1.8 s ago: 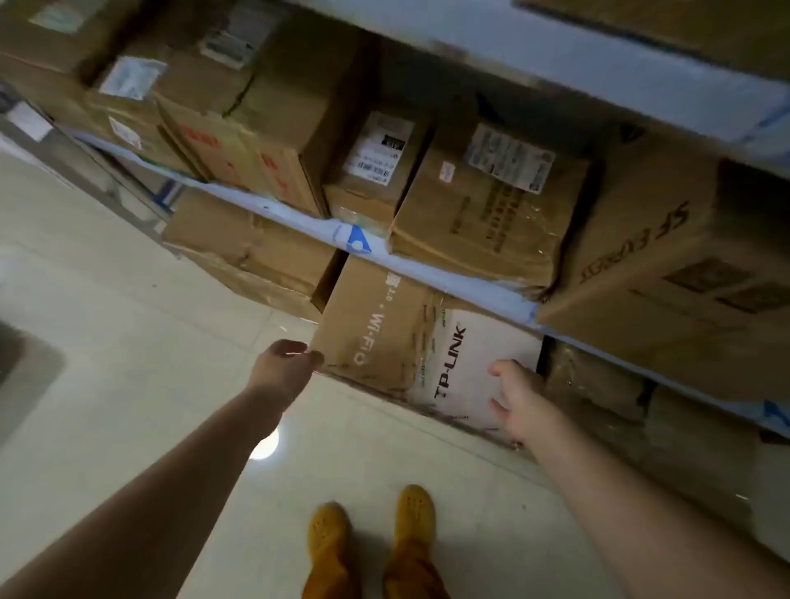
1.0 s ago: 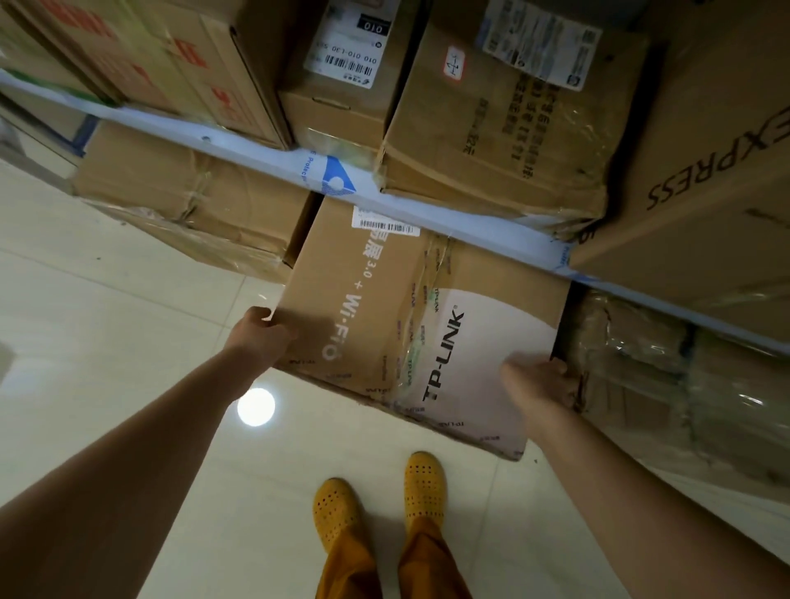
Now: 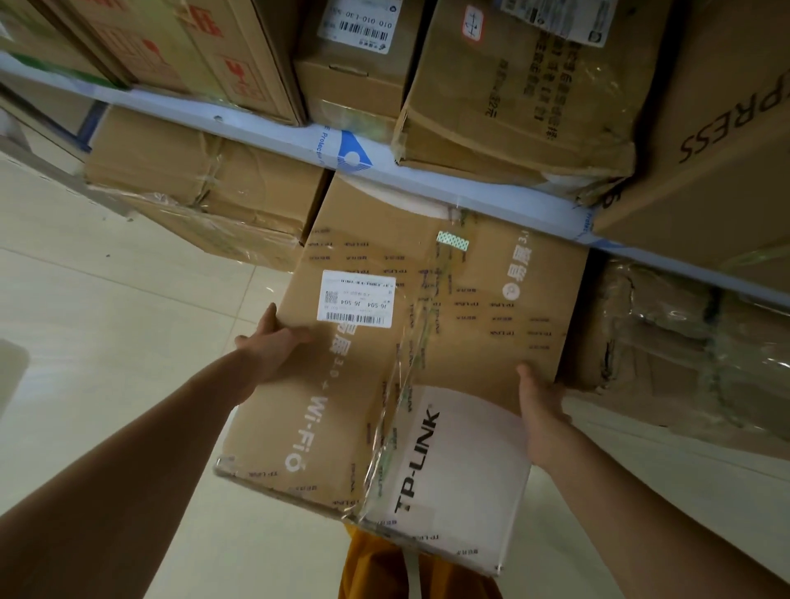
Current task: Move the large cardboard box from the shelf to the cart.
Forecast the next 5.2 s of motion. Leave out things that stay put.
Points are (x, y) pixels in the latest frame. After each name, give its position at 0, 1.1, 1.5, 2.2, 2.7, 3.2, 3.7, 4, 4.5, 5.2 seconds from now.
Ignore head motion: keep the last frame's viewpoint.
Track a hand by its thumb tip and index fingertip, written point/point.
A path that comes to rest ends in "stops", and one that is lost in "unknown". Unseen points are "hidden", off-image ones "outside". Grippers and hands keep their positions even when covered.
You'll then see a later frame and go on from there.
brown and white TP-LINK cardboard box: (413, 346) outside outside outside outside hidden outside outside outside outside
left hand: (314, 325)/(276, 302) outside outside outside outside unknown
right hand: (526, 361)/(552, 382) (581, 570)/(564, 571) outside outside outside outside outside outside outside outside

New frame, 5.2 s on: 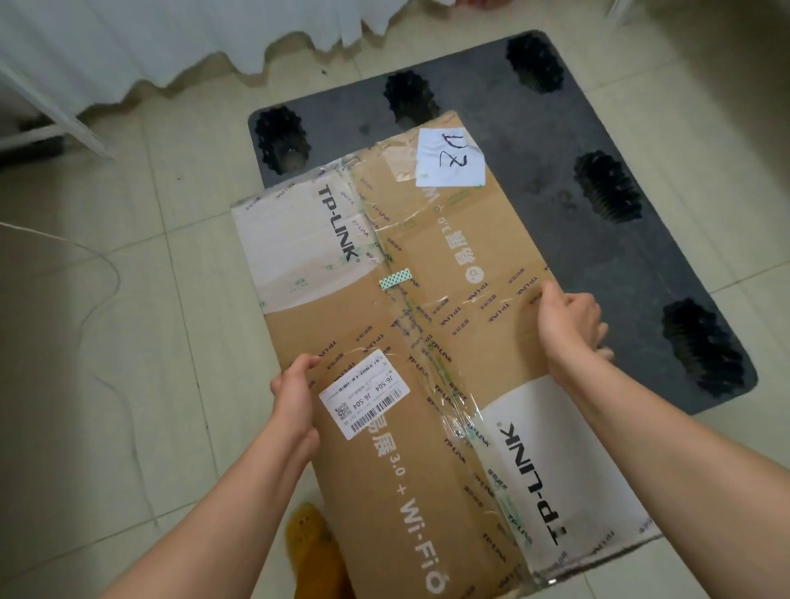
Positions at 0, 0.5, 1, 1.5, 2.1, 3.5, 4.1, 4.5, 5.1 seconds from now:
brown and white TP-LINK cardboard box: (434, 358) (404, 305) (410, 268) (415, 228) (408, 215) (361, 168) (361, 168) (361, 168) hidden
left hand: (321, 354)/(318, 362) (221, 243)/(227, 256) (241, 173)/(255, 197) (275, 113)/(268, 128) (282, 100)/(268, 128) (404, 310)/(413, 322) (688, 419)/(693, 432) outside unknown
right hand: (552, 285)/(556, 301) (466, 227)/(475, 250) (466, 166)/(481, 197) (468, 95)/(478, 125) (445, 61)/(467, 82) (559, 252)/(559, 246) outside unknown

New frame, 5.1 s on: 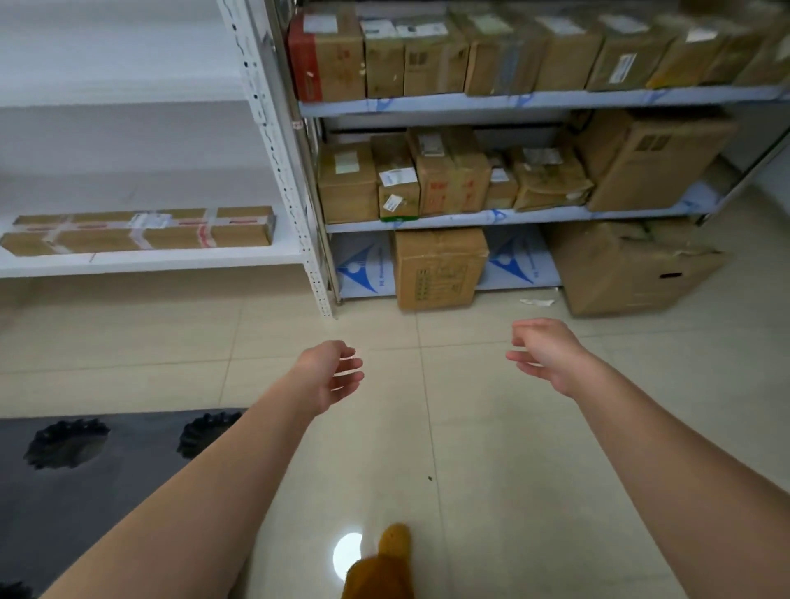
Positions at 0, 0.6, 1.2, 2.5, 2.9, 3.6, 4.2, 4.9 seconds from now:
cardboard box with green Chinese print: (438, 267) (438, 267) (438, 267) (435, 288) (436, 303) (419, 339) (320, 407) (166, 568)
left hand: (345, 353)/(356, 355) (415, 237)/(421, 241) (415, 242)/(413, 247) (411, 266)/(397, 284) (405, 282)/(390, 288) (381, 334)/(380, 345) (261, 446)/(260, 450) outside
right hand: (516, 330)/(507, 322) (511, 224)/(506, 226) (485, 234)/(485, 236) (470, 263)/(483, 270) (475, 270)/(482, 280) (460, 291)/(473, 304) (354, 345)/(365, 352) (175, 476)/(194, 478)

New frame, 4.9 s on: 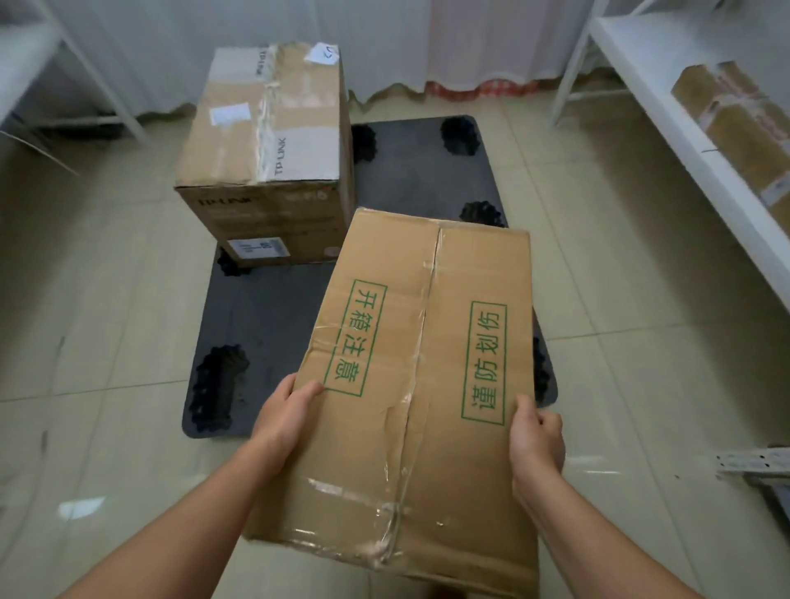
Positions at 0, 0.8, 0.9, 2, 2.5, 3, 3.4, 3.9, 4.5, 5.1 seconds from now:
cardboard box with green Chinese print: (413, 389) (321, 336) (331, 333) (345, 306) (305, 309) (313, 288) (315, 280) (309, 269) (295, 270) (295, 270)
left hand: (317, 380)/(321, 383) (267, 388)/(277, 393) (279, 386)/(291, 394) (253, 271)/(200, 251) (203, 289)/(162, 311) (205, 280)/(173, 302) (209, 274)/(173, 293) (203, 277)/(180, 276) (263, 311)/(264, 317) (424, 377)/(432, 379)
right hand: (526, 396)/(522, 417) (375, 289)/(390, 275) (401, 296)/(422, 278) (431, 306)/(467, 302) (387, 269)/(420, 265) (381, 241)/(414, 236) (381, 233)/(416, 226) (375, 246)/(404, 226) (443, 288)/(455, 277) (601, 450)/(586, 440)

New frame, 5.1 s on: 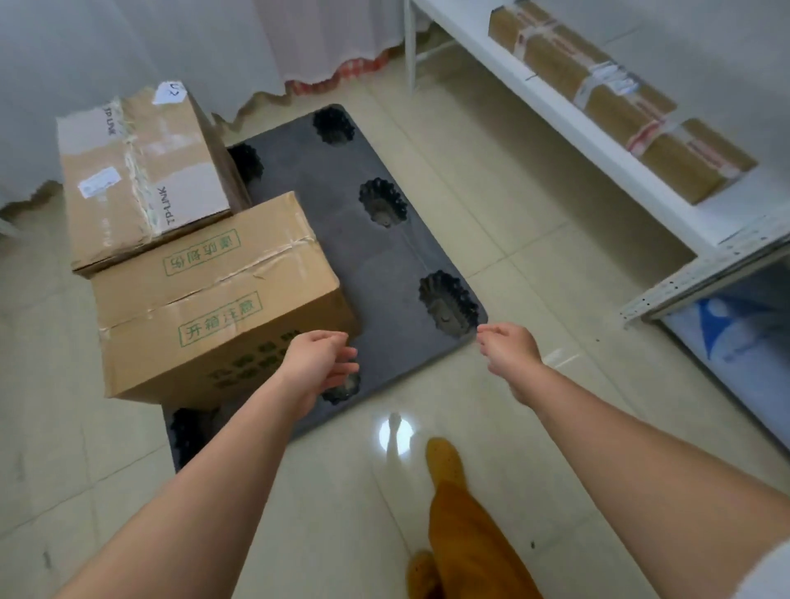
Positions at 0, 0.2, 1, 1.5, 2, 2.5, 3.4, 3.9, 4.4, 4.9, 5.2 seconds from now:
left hand: (338, 338)/(348, 339) (418, 380)/(427, 383) outside outside outside outside outside outside outside outside outside
right hand: (481, 337)/(473, 335) (580, 393)/(562, 387) outside outside outside outside outside outside outside outside outside

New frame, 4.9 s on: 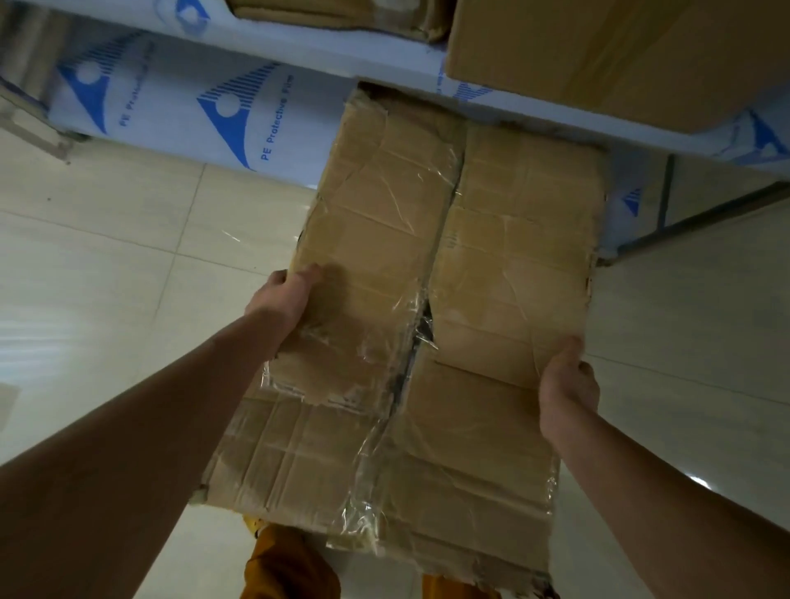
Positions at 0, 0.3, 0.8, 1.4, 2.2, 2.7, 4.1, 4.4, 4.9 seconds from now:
worn, taped plain cardboard box: (420, 333) (353, 373) (135, 426) outside outside outside outside outside outside
left hand: (315, 259)/(295, 275) (195, 308)/(203, 334) outside outside outside outside outside outside outside
right hand: (584, 339)/(568, 362) (502, 335)/(495, 375) (170, 310)/(210, 370) outside outside outside outside outside outside

